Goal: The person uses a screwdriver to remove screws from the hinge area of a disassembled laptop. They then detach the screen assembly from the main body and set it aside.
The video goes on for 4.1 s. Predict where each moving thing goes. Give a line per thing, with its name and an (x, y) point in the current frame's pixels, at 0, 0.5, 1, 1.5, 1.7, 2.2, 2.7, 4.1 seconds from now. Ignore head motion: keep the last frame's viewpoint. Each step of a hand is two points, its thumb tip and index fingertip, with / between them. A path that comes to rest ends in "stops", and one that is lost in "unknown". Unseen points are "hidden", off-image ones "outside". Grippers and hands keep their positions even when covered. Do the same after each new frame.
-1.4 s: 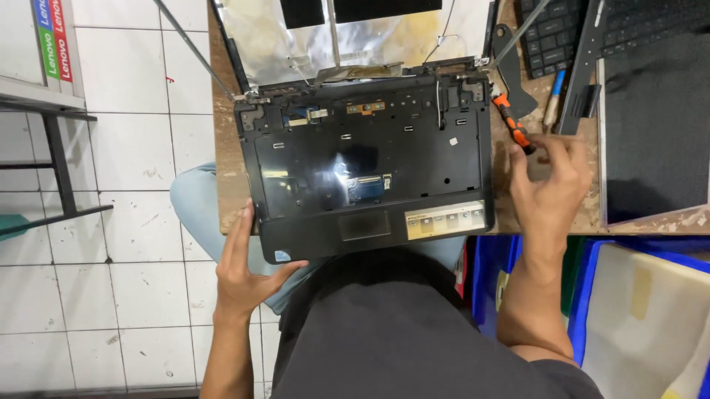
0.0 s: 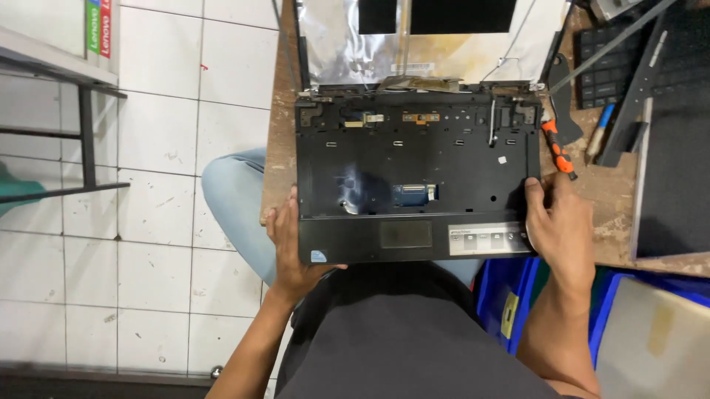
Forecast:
disassembled black laptop: (419, 142) (418, 145) (417, 143) (418, 143) (417, 142) (418, 144) (415, 147) (416, 160)
left hand: (349, 265)/(293, 203) (337, 248)/(291, 206) (338, 250)/(290, 205) (340, 250)/(292, 204) (341, 251)/(291, 203) (340, 253)/(294, 205) (340, 249)/(292, 204) (303, 229)/(276, 187)
right hand: (534, 181)/(542, 200) (529, 180)/(536, 198) (529, 180)/(536, 200) (529, 179)/(536, 200) (529, 180)/(533, 196) (524, 178)/(536, 197) (520, 177)/(542, 203) (536, 193)/(554, 214)

